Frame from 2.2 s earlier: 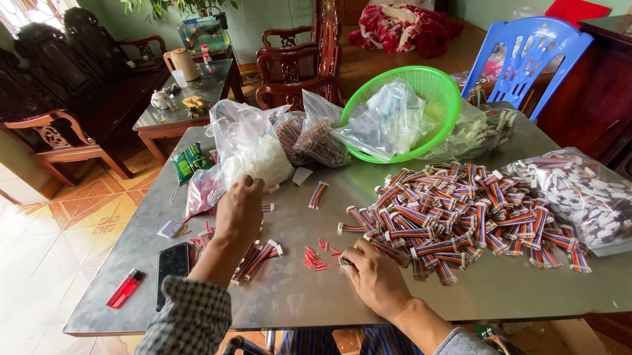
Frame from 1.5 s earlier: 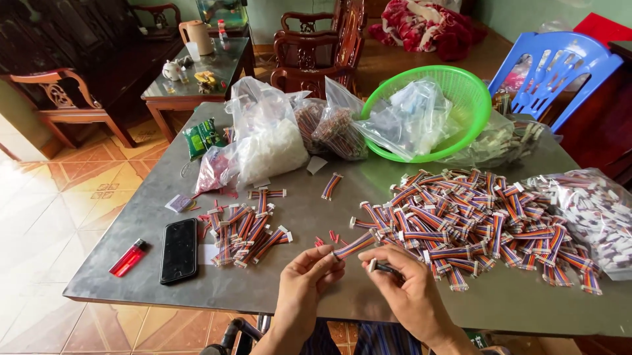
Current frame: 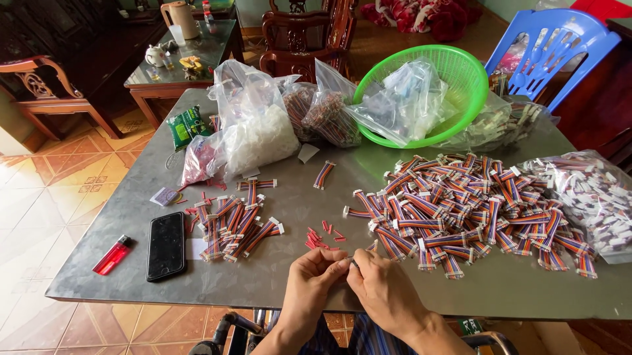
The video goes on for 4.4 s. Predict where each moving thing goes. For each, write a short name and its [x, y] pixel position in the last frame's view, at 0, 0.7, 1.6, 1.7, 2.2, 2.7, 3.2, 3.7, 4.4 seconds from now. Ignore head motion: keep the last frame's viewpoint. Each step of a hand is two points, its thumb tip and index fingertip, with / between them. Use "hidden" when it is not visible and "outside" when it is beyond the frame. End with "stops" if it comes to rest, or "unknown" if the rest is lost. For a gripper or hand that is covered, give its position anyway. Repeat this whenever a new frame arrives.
black tool with white connector tip: [354, 262] [370, 220] [365, 233] [371, 245] [381, 258] [367, 261] [363, 255] [358, 256] [349, 233]
striped ribbon cable: [258, 238] hidden [321, 203] [333, 213] [357, 239] [350, 250] [350, 255] [352, 254] hidden
left hand: [347, 263]/[346, 260] [270, 229]/[274, 218] [308, 222]/[306, 216] [318, 229]/[316, 223] [334, 245]/[335, 237] [345, 252]/[347, 248] [345, 252]/[344, 248] [350, 254]/[348, 252] [289, 232]/[287, 219]
right hand: [355, 266]/[364, 276] [367, 227]/[363, 224] [359, 240]/[351, 233] [368, 249]/[357, 244] [363, 258]/[354, 249] [350, 261]/[348, 248] [362, 260]/[377, 272] [357, 259]/[370, 270] [343, 240]/[342, 229]

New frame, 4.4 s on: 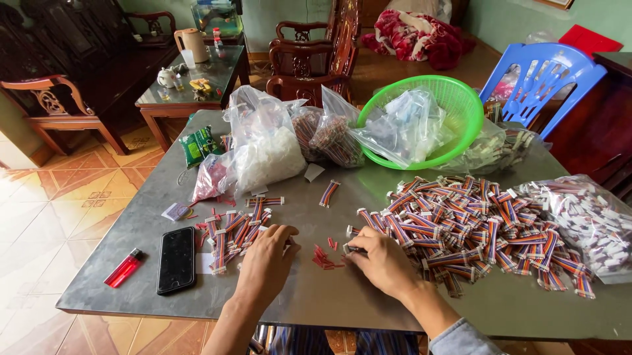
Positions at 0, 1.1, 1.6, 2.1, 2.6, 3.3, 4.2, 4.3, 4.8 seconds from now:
black tool with white connector tip: [354, 249] [389, 272] [378, 270] [376, 263] [364, 270] [371, 268] [364, 260] [373, 257] [378, 280]
striped ribbon cable: hidden [363, 256] [361, 264] [364, 267] [360, 269] [359, 266] hidden hidden hidden
striped ribbon cable: hidden [279, 266] [279, 266] [279, 266] [279, 266] [279, 266] [312, 227] [325, 218] [358, 260]
left hand: [297, 247]/[296, 235] [343, 259]/[345, 250] [354, 266]/[360, 261] [351, 265]/[354, 261] [356, 269]/[356, 265] [356, 265]/[357, 263] [316, 238]/[320, 239] [321, 242]/[320, 242] [343, 262]/[348, 252]
right hand: [348, 257]/[348, 246] [372, 272]/[366, 261] [360, 276]/[357, 260] [362, 276]/[366, 265] [362, 274]/[371, 285] [372, 275]/[369, 272] [365, 252]/[354, 247] [372, 262]/[365, 253] [374, 272]/[365, 251]

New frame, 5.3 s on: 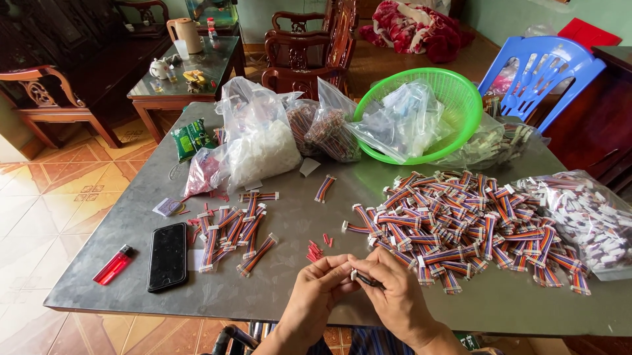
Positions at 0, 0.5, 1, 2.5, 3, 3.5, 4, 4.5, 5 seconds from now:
black tool with white connector tip: [365, 279] [367, 269] [367, 270] [369, 262] [388, 272] [371, 272] [369, 265] [362, 271] [385, 240]
striped ribbon cable: [257, 254] [257, 254] [257, 254] [321, 219] [359, 249] [353, 262] [357, 263] [360, 267] [394, 260]
left hand: [349, 264]/[356, 260] [351, 264]/[354, 263] [355, 269]/[356, 267] [317, 237]/[313, 232] [337, 256]/[336, 249] [346, 263]/[350, 256] [349, 262]/[352, 260] [355, 269]/[355, 265] [305, 243]/[306, 225]
right hand: [356, 275]/[347, 257] [366, 273]/[380, 284] [365, 272]/[379, 284] [366, 268]/[351, 247] [373, 273]/[363, 258] [355, 272]/[351, 256] [366, 268]/[381, 281] [362, 272]/[372, 284] [391, 246]/[394, 244]

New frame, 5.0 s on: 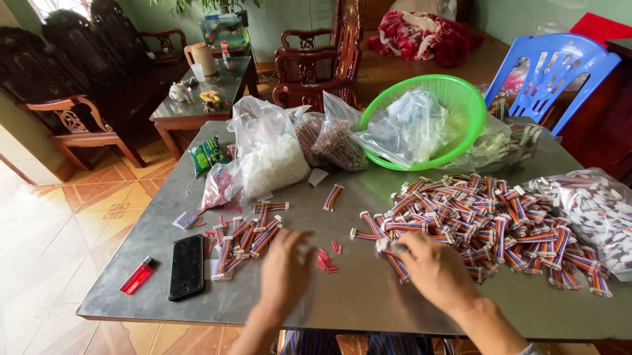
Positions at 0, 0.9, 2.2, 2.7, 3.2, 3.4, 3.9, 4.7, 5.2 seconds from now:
black tool with white connector tip: [392, 247] [341, 255] [372, 284] [375, 274] [364, 275] [371, 265] [362, 256] [355, 245] [361, 255]
striped ribbon cable: [279, 248] [301, 236] [356, 271] [360, 270] [359, 273] [360, 269] hidden hidden hidden
striped ribbon cable: hidden hidden [273, 240] [273, 240] [273, 240] [273, 240] [285, 233] [304, 222] [324, 233]
left hand: [313, 251]/[313, 233] [290, 229]/[302, 219] [352, 272]/[356, 266] [350, 269]/[352, 266] [356, 275]/[355, 272] [349, 269]/[351, 265] [287, 231]/[288, 225] [297, 246]/[299, 244] [308, 249]/[306, 243]
right hand: [398, 252]/[401, 250] [343, 257]/[347, 256] [360, 283]/[353, 265] [370, 277]/[383, 286] [362, 279]/[372, 288] [359, 285]/[364, 262] [356, 264]/[358, 267] [349, 254]/[346, 252] [358, 260]/[356, 256]

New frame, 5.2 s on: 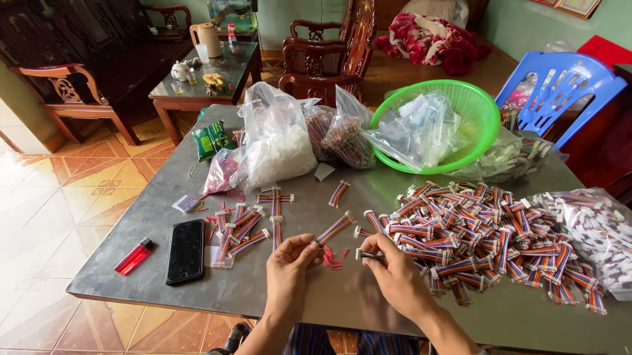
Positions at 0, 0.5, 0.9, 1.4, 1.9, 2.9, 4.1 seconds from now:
black tool with white connector tip: [369, 255] [381, 272] [375, 274] [374, 273] [366, 275] [350, 249] [376, 275]
striped ribbon cable: [334, 230] [360, 262] [359, 266] [361, 268] [363, 272] hidden hidden
striped ribbon cable: [276, 234] [276, 234] [276, 234] [276, 234] [276, 234] [287, 231] [365, 259]
left hand: [316, 245]/[314, 238] [347, 261]/[351, 252] [352, 268]/[354, 262] [351, 265]/[354, 261] [360, 272]/[360, 269] [291, 238]/[290, 222] [349, 260]/[355, 249]
right hand: [366, 260]/[364, 256] [372, 274]/[363, 251] [357, 276]/[363, 267] [369, 275]/[383, 287] [366, 278]/[374, 288] [347, 256]/[350, 249] [385, 272]/[367, 253]

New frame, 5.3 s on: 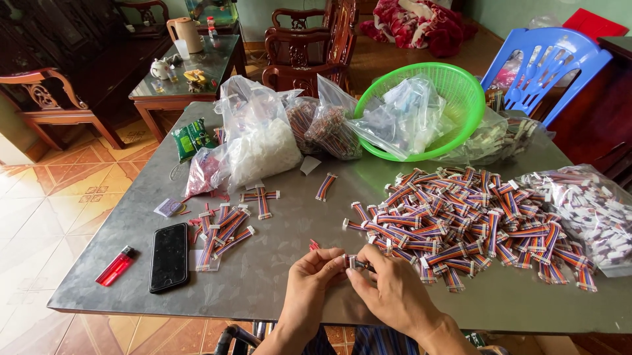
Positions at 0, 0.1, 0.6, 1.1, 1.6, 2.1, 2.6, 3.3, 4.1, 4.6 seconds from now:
black tool with white connector tip: [359, 263] [362, 264] [357, 264] [362, 256] [350, 250] [347, 247] [345, 251] [347, 248] [399, 257] [386, 273]
striped ribbon cable: [263, 202] [263, 202] [263, 202] [263, 202] [284, 227] [293, 229] [287, 227] stops
striped ribbon cable: [261, 195] [261, 195] [261, 195] [261, 195] [276, 214] hidden hidden hidden [337, 267] [359, 268]
left hand: [342, 258]/[344, 255] [342, 258]/[345, 256] [346, 262]/[348, 260] [338, 256]/[341, 253] [297, 261]/[287, 260] [298, 231]/[294, 223] [309, 219]/[299, 195] [293, 171]/[297, 181] [337, 259]/[335, 261] [347, 269]/[347, 258]
right hand: [349, 273]/[359, 270] [359, 267]/[367, 274] [356, 268]/[370, 278] [350, 273]/[354, 247] [348, 256]/[344, 249] [350, 254]/[344, 244] [351, 260]/[340, 250] [351, 253]/[340, 244] [386, 257]/[376, 250] [376, 270]/[367, 254]

